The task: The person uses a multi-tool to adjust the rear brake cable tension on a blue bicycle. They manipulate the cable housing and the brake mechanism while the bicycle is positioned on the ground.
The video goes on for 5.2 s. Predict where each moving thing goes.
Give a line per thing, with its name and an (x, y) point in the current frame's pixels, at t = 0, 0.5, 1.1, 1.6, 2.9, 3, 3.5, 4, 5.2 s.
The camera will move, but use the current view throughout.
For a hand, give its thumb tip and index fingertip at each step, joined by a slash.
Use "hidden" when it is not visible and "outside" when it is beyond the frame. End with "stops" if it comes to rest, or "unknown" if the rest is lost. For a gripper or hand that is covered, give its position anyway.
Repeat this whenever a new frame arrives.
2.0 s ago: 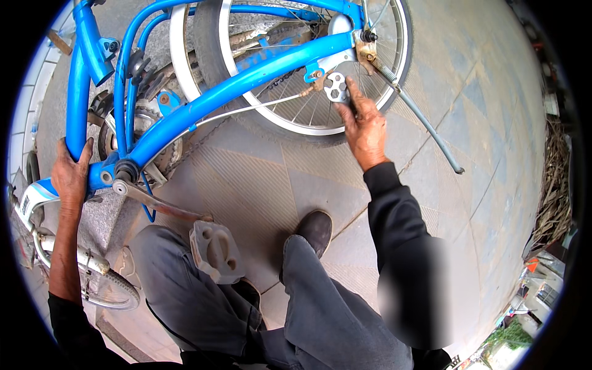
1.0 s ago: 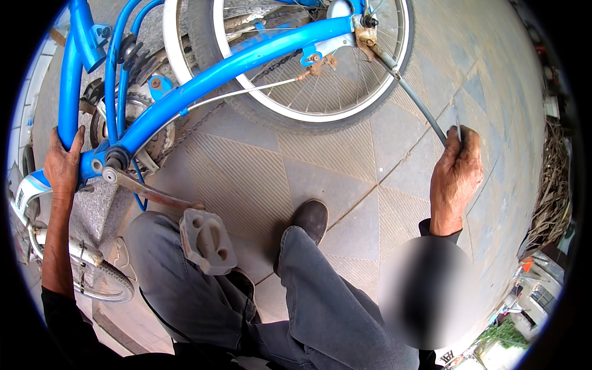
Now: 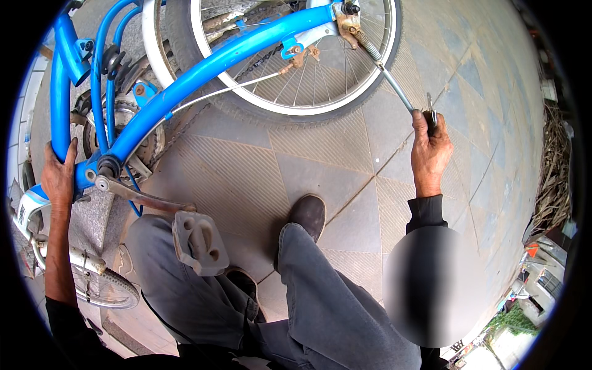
flat silver multi-hole wrench: (431, 115) (434, 115) (466, 108) (475, 132) (447, 137) (448, 138) (448, 137) hidden (452, 140)
gray metal kickstand: (392, 82) (393, 82) (408, 83) (413, 89) (402, 89) (402, 89) (402, 89) hidden (403, 90)
right hand: (418, 114)/(423, 122) (424, 113)/(421, 119) (453, 110)/(448, 118) (456, 134)/(458, 140) (433, 134)/(427, 137) stops

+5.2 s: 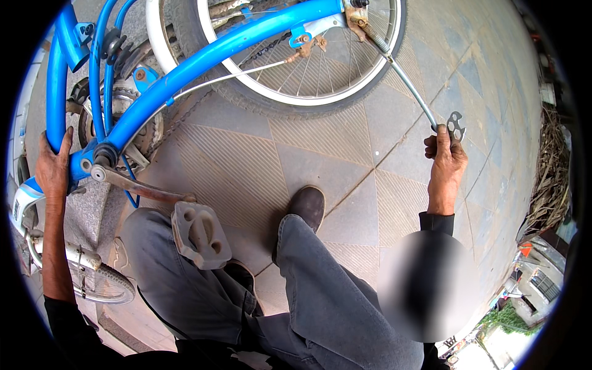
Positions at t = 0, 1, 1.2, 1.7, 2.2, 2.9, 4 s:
flat silver multi-hole wrench: (455, 136) (475, 131) (487, 121) (481, 129) (487, 194) (444, 100) (411, 65)
gray metal kickstand: (409, 84) (422, 84) (422, 85) (422, 85) (422, 85) (422, 85) (391, 92)
left hand: (68, 132)/(44, 134) (66, 131)/(46, 133) (68, 132)/(48, 135) (67, 130)/(50, 127) (72, 127)/(55, 122) (373, 182)/(341, 158) (416, 135)/(404, 151)
right hand: (444, 129)/(435, 136) (475, 120)/(455, 124) (500, 110)/(470, 109) (500, 124)/(469, 115) (499, 177)/(485, 165) (447, 100)/(440, 90) (419, 68)/(406, 62)

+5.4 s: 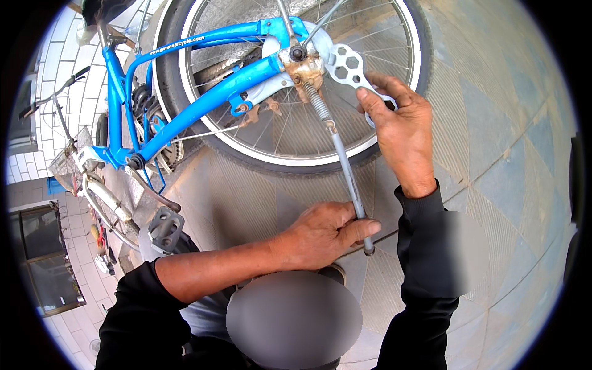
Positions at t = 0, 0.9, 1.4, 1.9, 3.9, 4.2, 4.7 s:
flat silver multi-hole wrench: (364, 85) (344, 85) (339, 82) (378, 134) (379, 236) stops
gray metal kickstand: (342, 159) (343, 158) (342, 157) (322, 167) (310, 166) (320, 163) (323, 161)
left hand: (372, 229)/(359, 237) (370, 230)/(362, 236) (372, 230)/(362, 237) (340, 235)/(335, 252) (322, 236)/(309, 248) (332, 230)/(321, 235) (333, 232)/(324, 223)
right hand: (361, 97)/(363, 81) (325, 74)/(333, 90) (323, 77)/(329, 97) (371, 123)/(365, 133) (379, 251)/(387, 236) (382, 240)/(390, 233) (326, 204)/(328, 205)

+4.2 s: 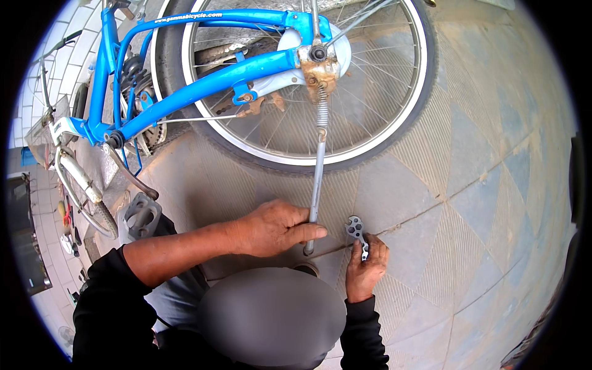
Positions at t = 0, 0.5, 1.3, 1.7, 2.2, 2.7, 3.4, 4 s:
left hand: (322, 232)/(306, 236) (322, 233)/(310, 224) (331, 198)/(323, 218) (328, 197)/(321, 214) (329, 200)/(319, 209) (335, 231)/(322, 237) (321, 258)/(317, 263) outside/(140, 360)
right hand: (360, 243)/(368, 238) (319, 207)/(318, 207) (311, 211)/(321, 208) (310, 210)/(321, 213) (322, 243)/(326, 240) (350, 288)/(356, 297) (354, 285)/(360, 291) (302, 364)/(307, 365)

